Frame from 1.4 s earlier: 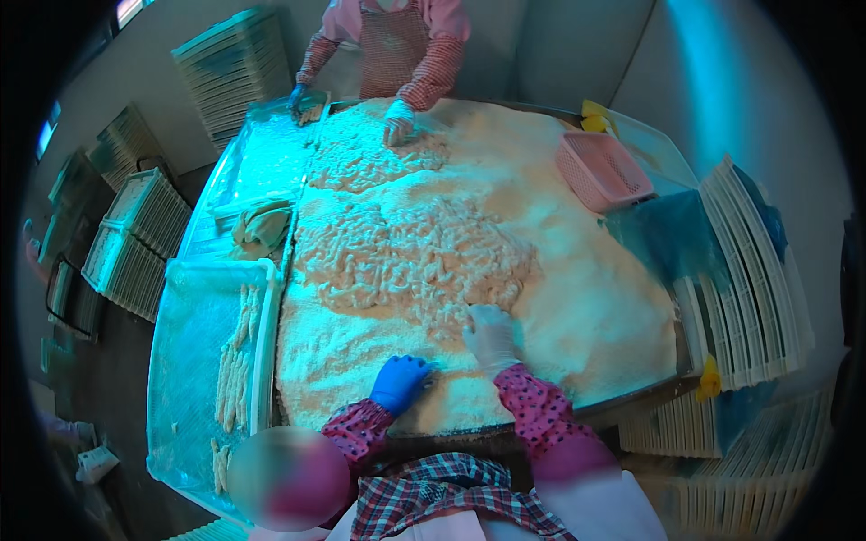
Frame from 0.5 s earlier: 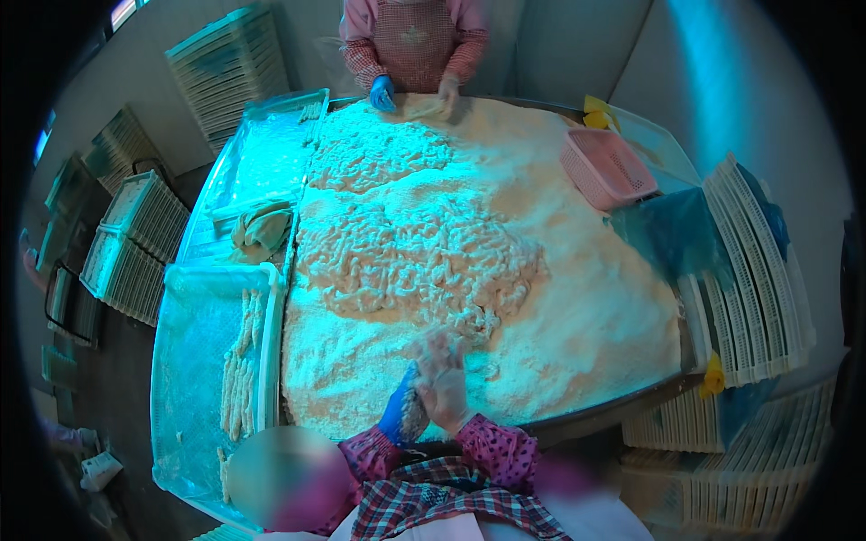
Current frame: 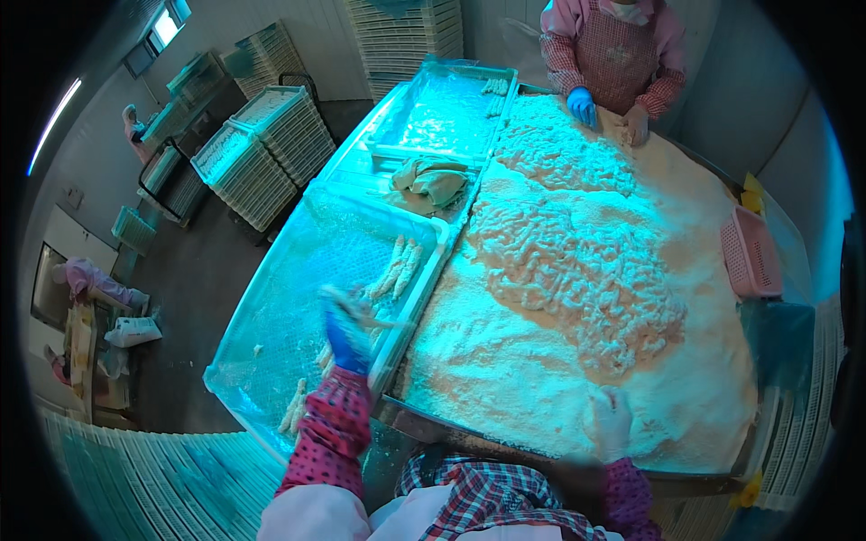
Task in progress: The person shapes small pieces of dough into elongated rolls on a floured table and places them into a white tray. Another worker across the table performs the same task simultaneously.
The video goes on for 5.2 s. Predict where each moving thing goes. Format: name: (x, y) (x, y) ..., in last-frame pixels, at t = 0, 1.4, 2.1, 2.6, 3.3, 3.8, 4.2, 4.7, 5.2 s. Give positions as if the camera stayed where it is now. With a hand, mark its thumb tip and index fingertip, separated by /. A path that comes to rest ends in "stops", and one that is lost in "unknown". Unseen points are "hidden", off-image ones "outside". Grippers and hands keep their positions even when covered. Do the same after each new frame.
floured dough strip: hidden (571, 414) (290, 426) (294, 410) (294, 410) (294, 410) hidden hidden hidden
floured dough strip: hidden hidden (614, 301) (559, 394) (601, 389) (515, 377) (309, 330) (326, 325) (326, 325)
floured dough strip: hidden hidden hidden hidden hidden hidden (626, 346) (640, 335) (555, 400)
left hand: (325, 291)/(344, 289) (563, 398)/(575, 369) (267, 426)/(287, 411) (340, 410)/(333, 389) (571, 395)/(579, 384) (481, 343)/(502, 332) (300, 311)/(303, 302) (303, 365)/(299, 338) (544, 407)/(545, 373)
right hand: (597, 401)/(607, 389) (568, 404)/(580, 367) (615, 305)/(621, 299) (571, 410)/(572, 382) (603, 399)/(613, 383) (610, 353)/(622, 344) (617, 354)/(625, 347) (641, 350)/(644, 350) (567, 402)/(580, 380)

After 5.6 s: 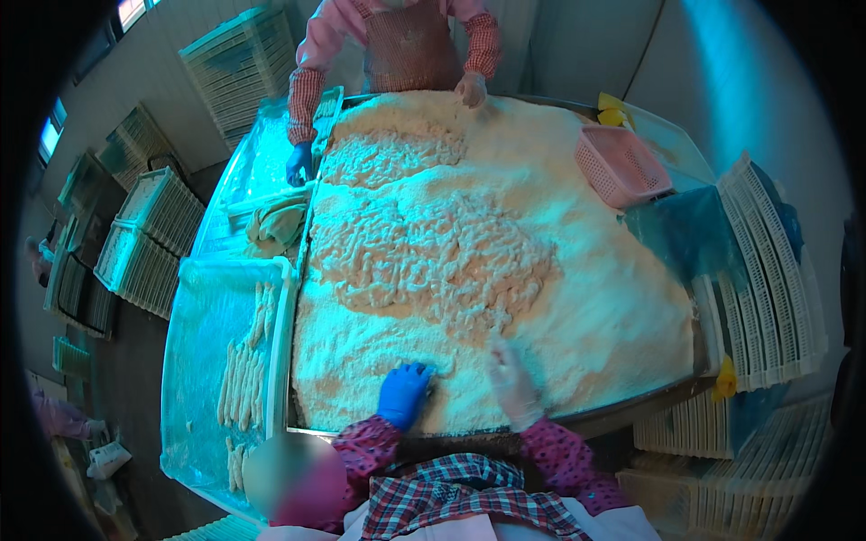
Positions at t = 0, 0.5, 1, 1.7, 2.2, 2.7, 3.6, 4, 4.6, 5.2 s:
floured dough strip: (430, 372) (410, 386) (177, 374) (222, 382) (222, 382) (222, 382) (222, 382) hidden hidden hidden
floured dough strip: hidden hidden (497, 293) (480, 328) (462, 363) (439, 376) (377, 366) (248, 312) stops
floured dough strip: hidden hidden hidden hidden hidden hidden hidden (495, 257) (531, 288) (394, 359)
left hand: (420, 385)/(423, 369) (405, 376)/(416, 353) (194, 369)/(206, 363) (273, 384)/(265, 363) (461, 379)/(464, 359) (428, 367)/(439, 345) (355, 343)/(380, 333) (238, 300)/(251, 301) (356, 363)/(345, 332) (395, 376)/(397, 347)
right hand: (491, 361)/(497, 343) (409, 385)/(408, 344) (513, 295)/(513, 281) (495, 333)/(493, 322) (524, 377)/(525, 356) (461, 388)/(455, 367) (505, 267)/(506, 254) (508, 263)/(508, 254) (542, 303)/(547, 296) (527, 318)/(534, 314)

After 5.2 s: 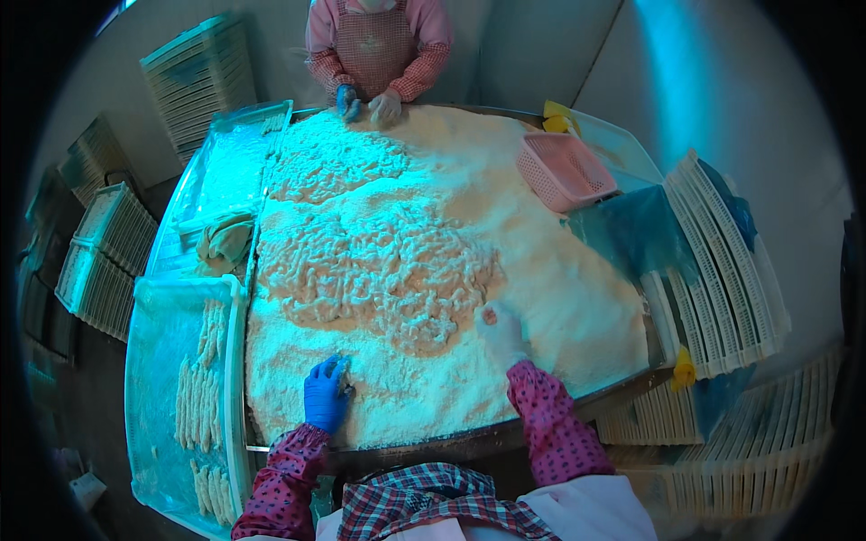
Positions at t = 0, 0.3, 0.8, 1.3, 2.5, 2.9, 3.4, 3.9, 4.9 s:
floured dough strip: (344, 372) (391, 380) (350, 373) (322, 381) (207, 326) (202, 325) (202, 325) (202, 325) hidden
floured dough strip: hidden (464, 299) (443, 324) (354, 375) (208, 333) hidden hidden hidden hidden
floured dough strip: hidden hidden hidden hidden (414, 271) (381, 362) (363, 385) (396, 388) (200, 308)
left hand: (347, 389)/(346, 360) (394, 386)/(386, 358) (357, 383)/(353, 368) (330, 400)/(325, 381) (193, 317)/(203, 320) (256, 335)/(252, 317) (364, 396)/(372, 377) (391, 377)/(401, 359) (194, 308)/(201, 298)
right hand: (473, 325)/(480, 321) (464, 316)/(468, 313) (458, 360)/(463, 350) (465, 354)/(468, 340) (434, 279)/(436, 267) (418, 379)/(420, 351) (467, 374)/(477, 348) (388, 379)/(391, 343) (420, 299)/(422, 287)

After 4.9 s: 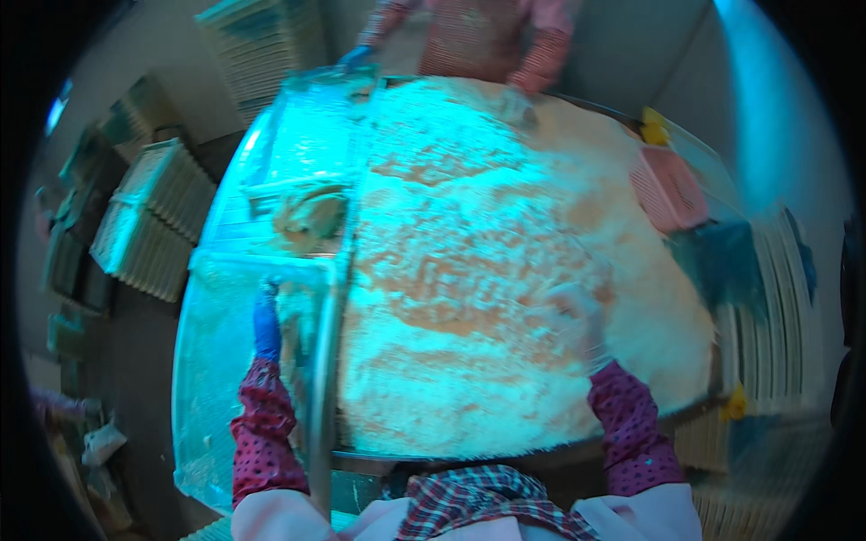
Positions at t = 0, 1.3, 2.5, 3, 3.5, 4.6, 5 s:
floured dough strip: (276, 292) (282, 324) hidden hidden hidden hidden hidden
floured dough strip: (539, 311) (471, 379) (463, 387) (254, 310) (263, 316) (263, 316) hidden
floured dough strip: hidden hidden hidden (489, 298) (474, 385) (505, 405) (414, 373)
left hand: (267, 289)/(273, 276) (469, 371)/(471, 360) (427, 369)/(452, 364) (240, 293)/(255, 292) (396, 370)/(385, 344) (491, 408)/(473, 374) (385, 358)/(409, 339)
right hand: (548, 312)/(552, 300) (544, 394)/(545, 375) (467, 388)/(467, 351) (493, 311)/(491, 304) (515, 413)/(516, 390) (494, 401)/(494, 369) (544, 331)/(552, 312)

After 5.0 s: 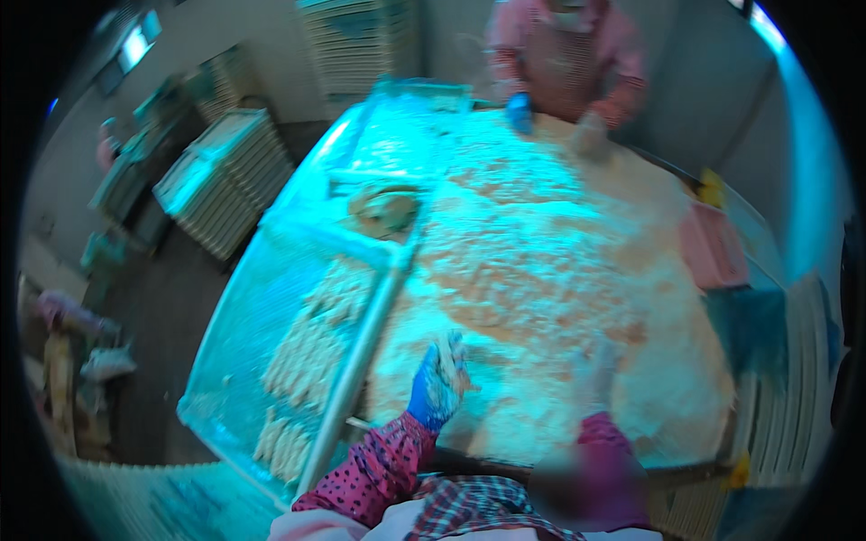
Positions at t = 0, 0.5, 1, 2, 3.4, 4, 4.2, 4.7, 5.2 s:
floured dough strip: (451, 362) (272, 342) (284, 348) (284, 348) hidden hidden hidden hidden hidden
floured dough strip: hidden (601, 343) (600, 356) (515, 407) (300, 376) (268, 387) hidden hidden hidden
floured dough strip: hidden hidden hidden hidden (595, 299) (554, 397) (524, 400) (517, 392) (454, 361)
floured dough strip: hidden hidden hidden hidden hidden hidden hidden (601, 371) (594, 352)
left hand: (427, 344)/(453, 333) (265, 324)/(277, 320) (410, 377)/(406, 345) (493, 431)/(509, 385) (276, 375)/(290, 356) (267, 397)/(269, 382) (432, 400)/(425, 376) (504, 400)/(520, 386) (441, 367)/(450, 351)
right hand: (576, 356)/(587, 339) (595, 346)/(602, 339) (598, 358)/(603, 350) (535, 431)/(545, 391) (588, 304)/(598, 299) (567, 394)/(563, 383) (615, 382)/(617, 382) (598, 380)/(606, 368) (587, 387)/(594, 378)

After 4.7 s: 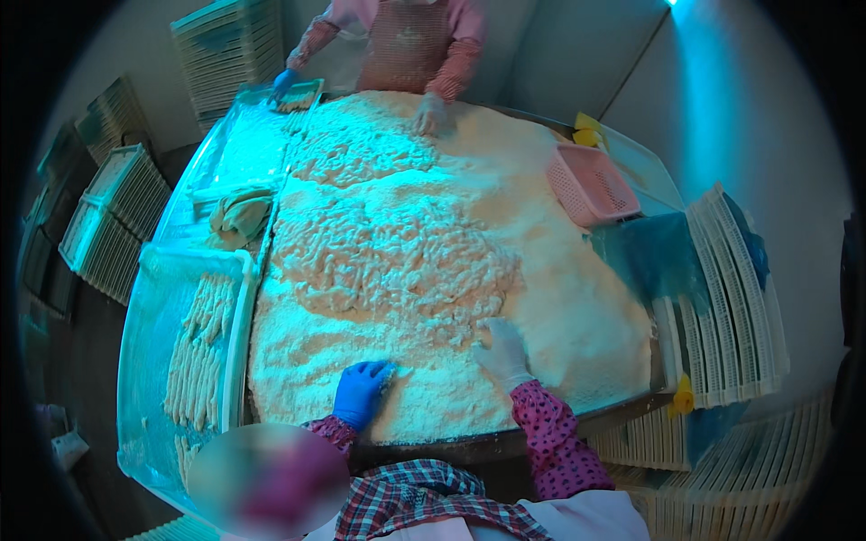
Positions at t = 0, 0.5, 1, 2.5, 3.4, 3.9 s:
floured dough strip: (391, 371) (322, 354) (405, 377) (246, 339) hidden hidden
floured dough strip: (479, 331) (452, 314) (417, 375) (264, 347) hidden hidden
floured dough strip: hidden hidden hidden hidden (293, 357) (343, 346)
left hand: (384, 382)/(396, 365) (315, 362)/(318, 345) (407, 389)/(414, 374) (220, 327)/(239, 316) (293, 374)/(289, 336) (341, 348)/(348, 333)
right hand: (479, 341)/(483, 327) (455, 351)/(460, 340) (435, 373)/(443, 352) (486, 287)/(482, 278) (429, 393)/(432, 363) (438, 400)/(432, 383)

